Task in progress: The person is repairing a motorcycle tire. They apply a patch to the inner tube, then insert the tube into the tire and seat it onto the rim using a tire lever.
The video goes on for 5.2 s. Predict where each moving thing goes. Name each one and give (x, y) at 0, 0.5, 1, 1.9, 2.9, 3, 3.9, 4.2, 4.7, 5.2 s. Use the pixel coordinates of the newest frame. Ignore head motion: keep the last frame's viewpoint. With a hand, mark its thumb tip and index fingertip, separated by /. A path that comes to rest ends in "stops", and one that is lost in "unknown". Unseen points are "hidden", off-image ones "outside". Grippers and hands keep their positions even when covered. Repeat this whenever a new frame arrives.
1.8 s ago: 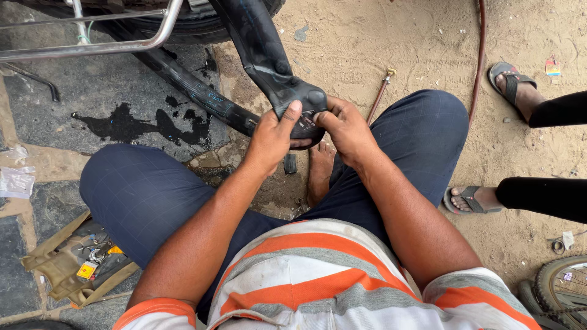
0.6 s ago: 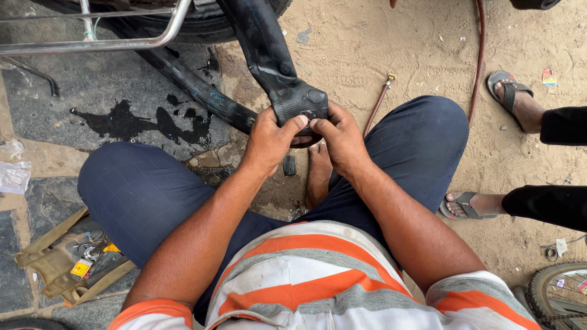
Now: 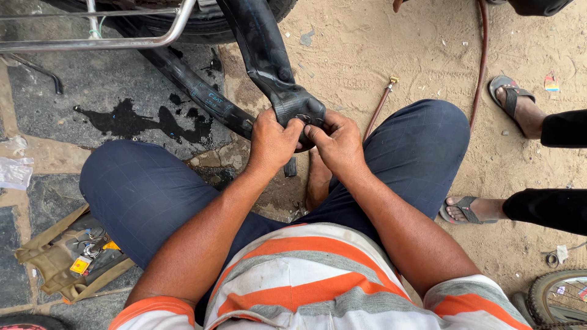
left hand: (296, 122)/(298, 125) (302, 123)/(306, 122) (299, 120)/(307, 115) (301, 117)/(309, 112) (298, 116)/(307, 111) (300, 116)/(309, 115) (301, 115)/(306, 113) (301, 118)/(307, 116) stops
right hand: (307, 129)/(306, 120) (320, 118)/(317, 115) (317, 120)/(309, 107) (312, 121)/(307, 111) (316, 125)/(308, 103) (310, 124)/(306, 110) (317, 129)/(309, 105) (315, 123)/(306, 107) (313, 136)/(306, 112) (300, 127)/(295, 120)

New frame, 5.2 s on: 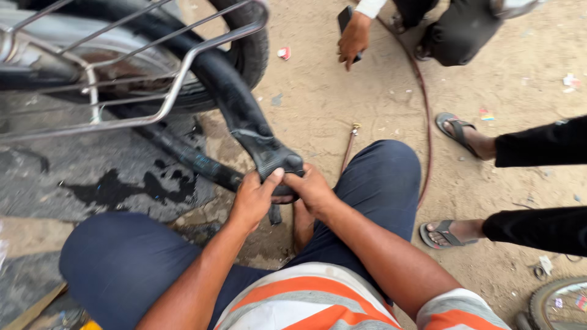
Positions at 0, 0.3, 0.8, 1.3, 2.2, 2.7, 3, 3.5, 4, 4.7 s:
black rubber inner tube: (262, 148) (256, 150) (256, 144) (253, 148) (255, 150) (254, 148) (247, 147) (249, 149) (241, 149) (238, 138)
left hand: (279, 170)/(287, 170) (271, 170)/(280, 169) (269, 171)/(273, 169) (268, 173)/(272, 171) (269, 173)/(276, 172) (269, 171)/(275, 171) (260, 166)/(267, 163) (271, 169)/(274, 169) (262, 165)/(268, 162) (267, 156)/(270, 148)
right hand: (284, 178)/(279, 172) (275, 179)/(272, 173) (281, 180)/(280, 158) (278, 182)/(277, 158) (279, 180)/(273, 169) (278, 173)/(278, 162) (279, 170)/(274, 161) (280, 177)/(272, 162) (277, 175)/(266, 158) (275, 164)/(266, 151)

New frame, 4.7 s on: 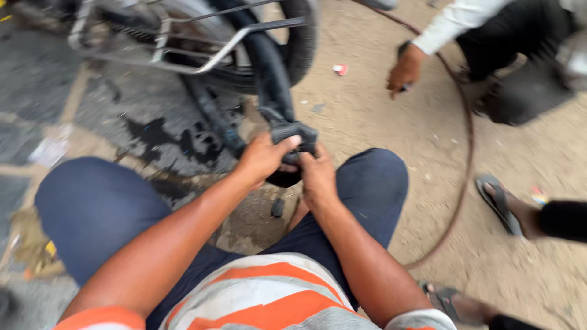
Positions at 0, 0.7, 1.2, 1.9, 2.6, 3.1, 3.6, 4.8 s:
black rubber inner tube: (278, 119) (289, 127) (289, 121) (269, 99) (276, 98) (276, 99) (271, 102) (264, 103)
left hand: (296, 140)/(301, 137) (311, 147)/(314, 143) (309, 138)/(315, 136) (292, 115)/(297, 115) (289, 109)/(298, 117) (287, 111)/(297, 119) (288, 118)/(292, 118) (277, 115)/(284, 117)
right hand: (301, 154)/(297, 140) (313, 150)/(311, 145) (314, 142)/(314, 136) (288, 128)/(288, 109) (290, 122)/(290, 114) (299, 123)/(298, 115) (295, 124)/(292, 118) (283, 128)/(282, 118)

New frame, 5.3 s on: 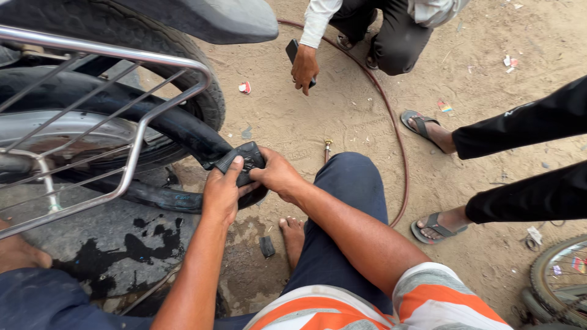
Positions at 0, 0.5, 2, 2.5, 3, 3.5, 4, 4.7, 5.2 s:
black rubber inner tube: (216, 151) (216, 154) (229, 147) (228, 150) (228, 152) (232, 151) (230, 151) (233, 150) (229, 153)
left hand: (237, 157)/(244, 156) (243, 165)/(249, 161) (255, 161)/(260, 154) (252, 161)/(257, 153) (257, 162)/(263, 154) (263, 161)/(268, 156) (262, 160)/(266, 155) (265, 159)/(270, 158) (257, 158)/(262, 154)
right hand: (249, 173)/(243, 153) (252, 175)/(247, 157) (266, 154)/(257, 149) (267, 163)/(259, 154) (264, 165)/(259, 157) (275, 167)/(264, 150) (270, 168)/(264, 151) (270, 159)/(266, 153) (268, 156)/(261, 150)

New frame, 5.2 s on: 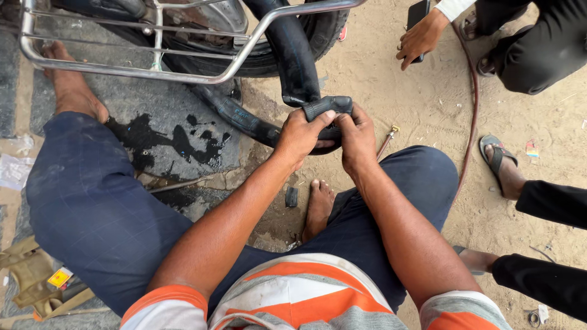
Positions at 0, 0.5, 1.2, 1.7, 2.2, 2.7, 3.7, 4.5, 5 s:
black rubber inner tube: (302, 93) (300, 90) (300, 91) (300, 92) (304, 92) (337, 131) (345, 139) (252, 108) (251, 113)
left hand: (331, 112)/(335, 110) (328, 111)/(331, 108) (326, 111)/(330, 111) (325, 109)/(331, 113) (330, 109)/(336, 114) (344, 180)/(333, 166) (258, 120)/(262, 109) (202, 149)/(194, 132) (192, 61)/(181, 53)
right hand: (339, 115)/(334, 105) (336, 125)/(330, 106) (331, 126)/(328, 110) (338, 125)/(333, 108) (342, 123)/(336, 111) (341, 107)/(324, 117) (337, 118)/(345, 108) (286, 37)/(307, 12) outside

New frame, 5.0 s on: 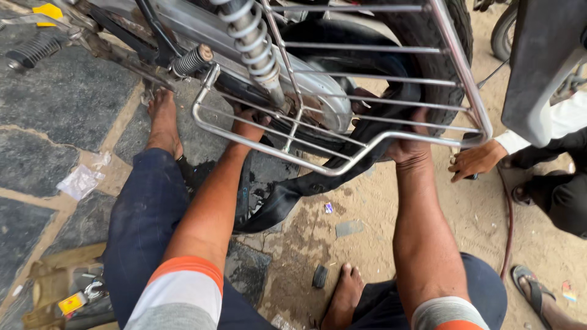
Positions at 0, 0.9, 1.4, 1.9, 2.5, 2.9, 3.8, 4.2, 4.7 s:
black rubber inner tube: (307, 183) (306, 169) (319, 169) stops
left hand: (271, 121)/(264, 111) (234, 110)/(225, 106) (314, 156)/(327, 134) (306, 155)/(308, 135) (304, 147)/(306, 136) (303, 140)/(303, 140) (301, 138)/(301, 135) (306, 140)/(306, 138) (311, 147)/(312, 140)
right hand: (421, 97)/(388, 84) (380, 135)/(367, 120) (355, 162)/(351, 155) (370, 165)/(375, 144) (301, 156)/(303, 143) (349, 147)/(352, 134) (359, 148)/(362, 138) (318, 152)/(319, 143) (321, 155)/(322, 147)

